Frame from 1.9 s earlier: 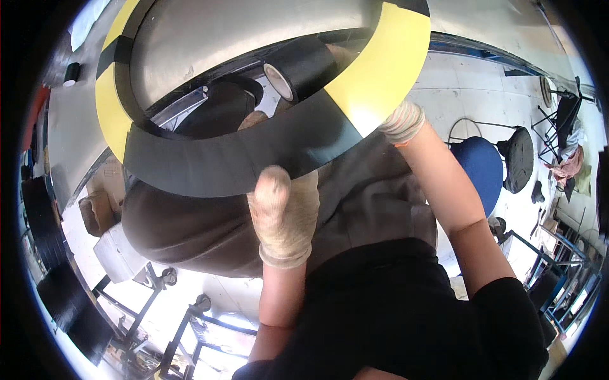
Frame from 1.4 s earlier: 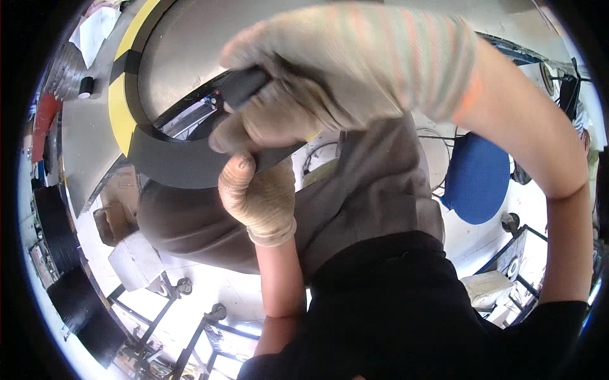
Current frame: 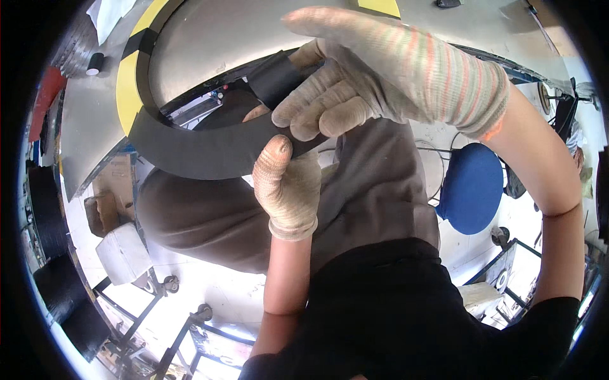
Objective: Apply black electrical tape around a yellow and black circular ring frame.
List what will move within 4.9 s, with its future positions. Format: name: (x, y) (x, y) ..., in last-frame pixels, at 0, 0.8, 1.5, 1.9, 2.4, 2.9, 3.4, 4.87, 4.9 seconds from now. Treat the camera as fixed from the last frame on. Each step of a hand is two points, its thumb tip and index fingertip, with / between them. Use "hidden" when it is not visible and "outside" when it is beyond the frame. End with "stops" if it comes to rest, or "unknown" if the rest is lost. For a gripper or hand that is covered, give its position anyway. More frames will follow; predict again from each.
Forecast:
yellow and black ring frame: (228, 152) (252, 145) (246, 140) (255, 152) (247, 153) (246, 139) (246, 160) (203, 163) (203, 152)
black tape roll: (276, 81) (293, 82) (333, 155) (287, 81) (274, 79) (290, 93) (269, 95) (259, 122) (287, 149)
left hand: (265, 151)/(283, 104) (258, 163)/(253, 115) (242, 162)/(236, 110) (240, 180)/(238, 120) (295, 140)/(277, 94) (264, 148)/(239, 105) (248, 181)/(235, 131) (242, 151)/(234, 108) (238, 152)/(231, 106)
right hand: (312, 36)/(286, 58) (340, 115)/(323, 95) (331, 177)/(317, 164) (340, 118)/(320, 91) (302, 40)/(294, 96) (323, 136)/(310, 110) (383, 102)/(341, 110) (279, 128)/(270, 167) (292, 163)/(284, 182)

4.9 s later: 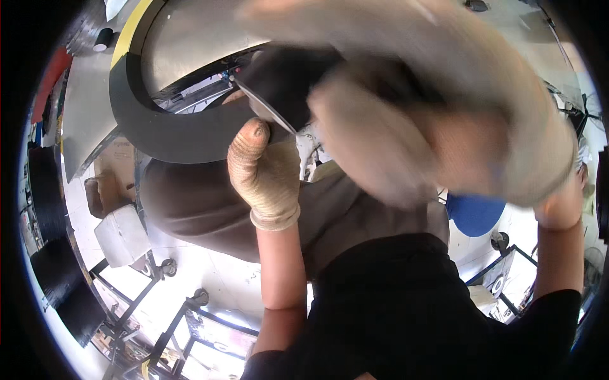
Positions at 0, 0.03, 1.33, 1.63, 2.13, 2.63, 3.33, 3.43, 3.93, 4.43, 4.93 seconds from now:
yellow and black ring frame: (214, 133) (215, 121) (256, 120) (256, 119) (258, 138) (277, 106) (315, 97) (313, 97) (292, 99) (324, 100) (306, 111)
black tape roll: (285, 87) (313, 121) (295, 76) (287, 63) (306, 67) (336, 52) (342, 56) (346, 53) (358, 45) (348, 56) (355, 43)
left hand: (262, 120)/(253, 76) (257, 120)/(250, 74) (242, 142)/(234, 89) (254, 143)/(255, 92) (301, 133)/(285, 92) (307, 117)/(314, 71) (314, 116)/(307, 76) (316, 115)/(309, 74) (316, 110)/(310, 67) (323, 120)/(310, 66) (365, 113)/(331, 70)
right hand: (310, 94)/(292, 140) (322, 134)/(305, 160) (319, 124)/(316, 97) (369, 77)/(341, 52) (406, 44)/(368, 59) (396, 17)/(343, 65) (370, 97)/(363, 68) (409, 95)/(385, 70) (396, 23)/(353, 59) (372, 100)/(367, 74) (437, 16)/(373, 17)

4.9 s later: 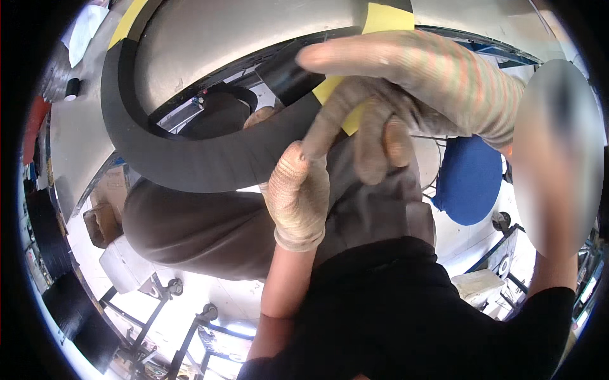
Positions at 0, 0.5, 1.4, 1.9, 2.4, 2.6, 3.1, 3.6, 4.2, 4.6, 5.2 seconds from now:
yellow and black ring frame: (247, 157) (248, 142) (238, 139) (237, 151) (247, 159) (246, 155) (204, 176) (233, 163) (237, 165) (243, 167) (209, 176)
black tape roll: (287, 72) (290, 96) (338, 160) (282, 74) (252, 85) (246, 80) (246, 101) hidden hidden hidden hidden
left hand: (301, 153)/(273, 102) (267, 164)/(238, 107) (233, 166)/(215, 108) (238, 179)/(227, 116) (235, 187)/(235, 125) (222, 193)/(227, 128) (253, 178)/(242, 113) (261, 188)/(254, 114) (215, 169)/(212, 138) (218, 163)/(213, 139) (151, 220)/(181, 142)
right hand: (358, 27)/(295, 42) (321, 140)/(316, 133) (337, 180)/(328, 181) (313, 115)/(305, 84) (302, 107)/(283, 77) (306, 104)/(286, 80) (274, 57)/(241, 112) (336, 168)/(328, 165) (293, 186)/(244, 127) (280, 184)/(231, 127) (301, 183)/(248, 123)

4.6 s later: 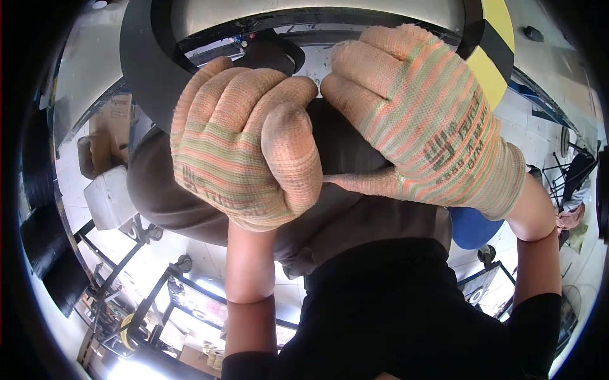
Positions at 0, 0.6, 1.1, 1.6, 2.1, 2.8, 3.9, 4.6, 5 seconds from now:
yellow and black ring frame: (328, 138) (273, 133) (298, 124) (344, 138) (346, 138) (339, 135) (357, 122) (325, 127) (364, 119)
black tape roll: hidden hidden hidden hidden (381, 175) (357, 68) (390, 91) (410, 66) (407, 160)
left hand: (312, 125)/(295, 88) (170, 172)/(244, 78) (136, 131)/(202, 70) (141, 119)/(225, 57) (267, 148)/(331, 76) (300, 144)/(327, 86) (362, 150)/(351, 75) (386, 151)/(370, 84) (384, 154)/(353, 68)
right hand: (352, 168)/(330, 84) (374, 175)/(345, 87) (446, 91)/(422, 38) (475, 118)/(464, 86) (383, 204)/(380, 146) (365, 98)/(360, 62) (392, 166)/(389, 128) (507, 62)/(416, 69) (412, 172)/(392, 161)

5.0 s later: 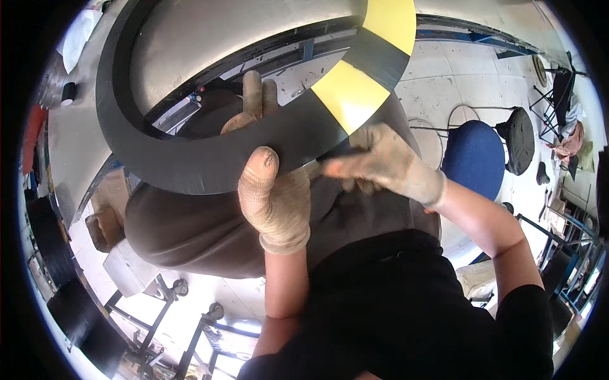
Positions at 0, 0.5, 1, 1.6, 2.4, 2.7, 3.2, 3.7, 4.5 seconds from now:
yellow and black ring frame: (257, 138) (248, 152) (240, 147) (245, 155) (238, 139) (229, 145) (187, 160) (238, 165) (227, 146)
black tape roll: (335, 152) (289, 73) (349, 179) (274, 77) (255, 89) (253, 76) (253, 102) (264, 89) (327, 161)
left hand: (270, 159)/(245, 101) (265, 163)/(249, 111) (234, 167)/(222, 112) (280, 159)/(260, 103) (227, 159)/(223, 111) (222, 171)/(228, 109) (216, 173)/(208, 112) (226, 197)/(225, 130) (231, 172)/(223, 109)
right hand: (334, 161)/(329, 158) (436, 78)/(398, 88) (342, 210)/(325, 201) (416, 95)/(367, 96) (293, 121)/(291, 112) (358, 88)/(341, 93) (252, 116)/(255, 162) (317, 114)/(300, 85) (315, 178)/(321, 172)

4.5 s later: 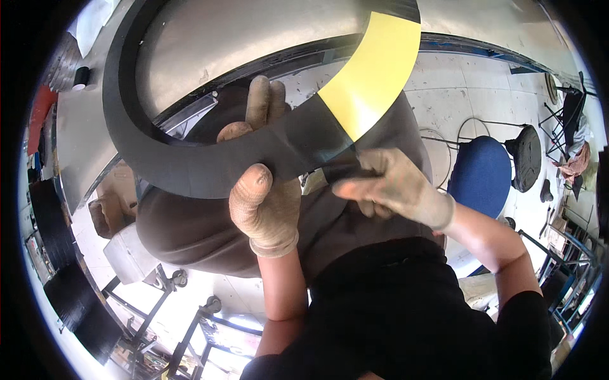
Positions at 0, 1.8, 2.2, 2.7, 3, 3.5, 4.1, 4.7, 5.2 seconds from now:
yellow and black ring frame: (257, 152) (242, 166) (248, 159) (250, 169) (247, 179) (267, 156) (267, 155) (261, 155) (262, 139)
black tape roll: (347, 171) (285, 86) (288, 85) (292, 84) (297, 89) (303, 82) (325, 102) (315, 73) (309, 71)
left hand: (261, 180)/(253, 113) (270, 182)/(248, 122) (254, 186)/(233, 115) (283, 176)/(268, 118) (296, 180)/(270, 123) (301, 172)/(287, 99) (306, 160)/(278, 97) (296, 164)/(276, 104) (267, 164)/(252, 100)
right hand: (337, 188)/(339, 180) (343, 52)/(312, 97) (334, 160)/(325, 140) (399, 89)/(347, 66) (387, 90)/(363, 69) (432, 50)/(374, 89) (351, 147)/(347, 121) (415, 69)/(346, 67) (336, 145)/(333, 134)

